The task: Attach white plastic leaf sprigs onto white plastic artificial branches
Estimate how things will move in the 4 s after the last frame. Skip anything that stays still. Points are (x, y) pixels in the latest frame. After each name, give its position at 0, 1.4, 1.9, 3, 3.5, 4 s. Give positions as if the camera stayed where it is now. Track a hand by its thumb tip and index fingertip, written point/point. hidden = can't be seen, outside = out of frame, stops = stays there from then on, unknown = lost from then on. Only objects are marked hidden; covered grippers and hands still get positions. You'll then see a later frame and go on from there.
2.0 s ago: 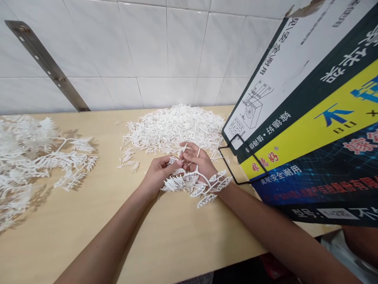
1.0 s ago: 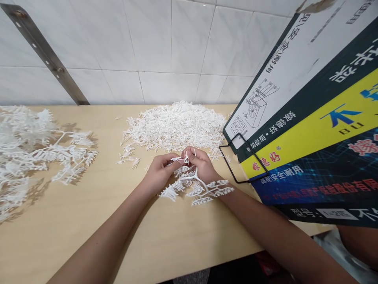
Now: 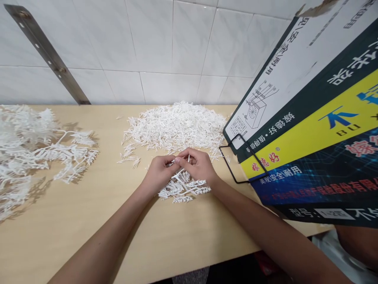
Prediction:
white plastic branch with leaf sprigs: (183, 184) (170, 204) (178, 261) (178, 267) (172, 203) (171, 194)
left hand: (186, 160)/(181, 170) (183, 173)/(173, 183) (217, 257)/(211, 263) (230, 271)/(225, 271) (168, 148)/(173, 154) (181, 158)/(181, 157)
right hand: (177, 158)/(178, 159) (184, 157)/(184, 166) (193, 149)/(190, 150) (173, 164)/(167, 159) (174, 166)/(171, 156) (179, 155)/(180, 150)

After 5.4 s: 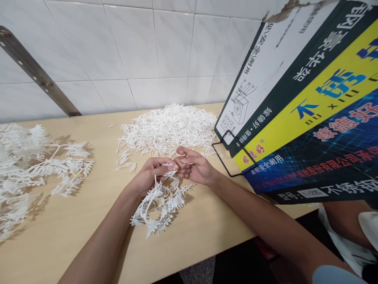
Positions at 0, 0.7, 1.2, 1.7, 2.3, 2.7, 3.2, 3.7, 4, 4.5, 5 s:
white plastic branch with leaf sprigs: (161, 201) (165, 199) (166, 207) (150, 213) (168, 202) (166, 199) (170, 199) (168, 198) (170, 201) (169, 202) (177, 188)
left hand: (176, 167)/(175, 169) (179, 161)/(174, 167) (179, 173)/(173, 178) (165, 168)/(163, 174) (175, 163)/(171, 169) (175, 155)/(172, 161) (178, 159)/(172, 170) (172, 152)/(168, 161) (177, 158)/(170, 167) (179, 162)/(174, 154) (178, 165)/(173, 152)
right hand: (180, 160)/(181, 156) (177, 159)/(181, 165) (182, 167)/(192, 170) (182, 164)/(187, 171) (173, 164)/(178, 173) (179, 151)/(175, 160) (173, 163)/(178, 170) (173, 157)/(173, 165) (175, 162)/(178, 169) (177, 154)/(173, 152) (184, 146)/(186, 147)

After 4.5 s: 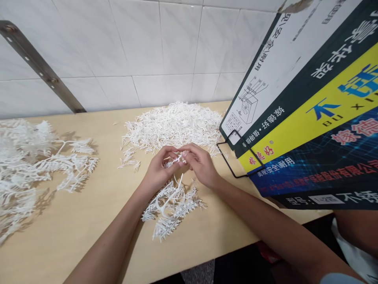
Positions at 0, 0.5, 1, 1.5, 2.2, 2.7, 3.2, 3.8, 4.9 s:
white plastic branch with leaf sprigs: (172, 202) (181, 188) (181, 189) (181, 192) (179, 196) (181, 203) (178, 202) stops
left hand: (183, 162)/(178, 153) (182, 165)/(176, 151) (174, 156)/(173, 152) (181, 155)/(173, 165) (178, 161)/(178, 167) (182, 169)/(180, 173) (183, 165)/(181, 171) stops
right hand: (181, 153)/(177, 151) (189, 145)/(191, 147) (179, 161)/(177, 156) (181, 154)/(179, 156) (177, 157)/(174, 156) (184, 149)/(185, 156) (174, 161)/(175, 161) (183, 152)/(177, 150) (177, 160)/(174, 159)

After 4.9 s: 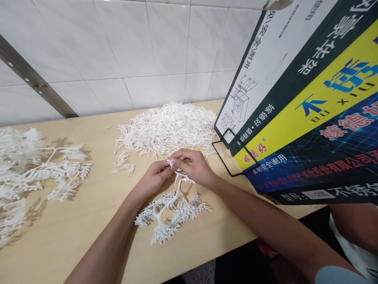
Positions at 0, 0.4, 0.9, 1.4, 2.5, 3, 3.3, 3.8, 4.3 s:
white plastic branch with leaf sprigs: (173, 206) (174, 206) (172, 206) (173, 211) (174, 212) (173, 227) (171, 214) (172, 206) (174, 198)
left hand: (178, 165)/(174, 174) (172, 161)/(170, 173) (173, 159)/(167, 173) (172, 164)/(171, 179) (180, 165)/(175, 179) (180, 179)/(178, 191) (175, 161)/(173, 178) (177, 171)/(178, 162) (179, 165)/(166, 142)
right hand: (172, 162)/(168, 161) (177, 157)/(170, 154) (171, 161)/(169, 162) (172, 163)/(174, 169) (173, 157)/(172, 166) (181, 146)/(180, 152) (173, 157)/(168, 155) (179, 150)/(181, 157) (184, 151)/(185, 155)

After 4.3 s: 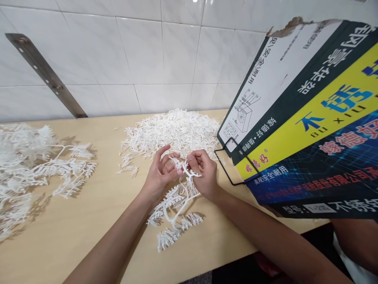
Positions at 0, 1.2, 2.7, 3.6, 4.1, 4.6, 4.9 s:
white plastic branch with leaf sprigs: (177, 202) (170, 204) (172, 207) (167, 208) (170, 210) (170, 207) (169, 211)
left hand: (183, 169)/(171, 147) (180, 164)/(176, 175) (181, 166)/(178, 176) (180, 167)/(176, 175) (180, 167)/(177, 176) (175, 162)/(173, 170) (184, 166)/(180, 177)
right hand: (189, 156)/(189, 160) (177, 163)/(182, 169) (180, 157)/(184, 167) (180, 160)/(177, 169) (177, 161)/(182, 169) (177, 161)/(178, 166) (176, 163)/(182, 168)

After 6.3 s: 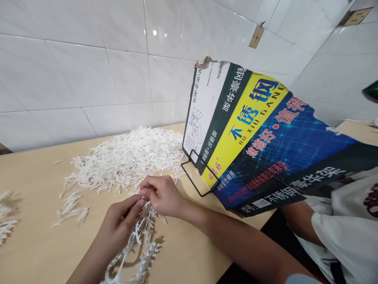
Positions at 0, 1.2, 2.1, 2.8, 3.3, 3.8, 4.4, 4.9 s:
white plastic branch with leaf sprigs: (137, 245) (124, 259) (114, 276) outside (134, 259) (142, 278) outside outside
left hand: (150, 202)/(145, 212) (141, 195)/(144, 204) (94, 225)/(111, 221) (82, 250)/(98, 240) unknown
right hand: (143, 191)/(142, 195) (150, 170)/(149, 173) (136, 225)/(125, 207) (129, 248)/(123, 229) outside/(153, 251) (164, 197)/(166, 204) (179, 283)/(166, 243) outside/(248, 275)

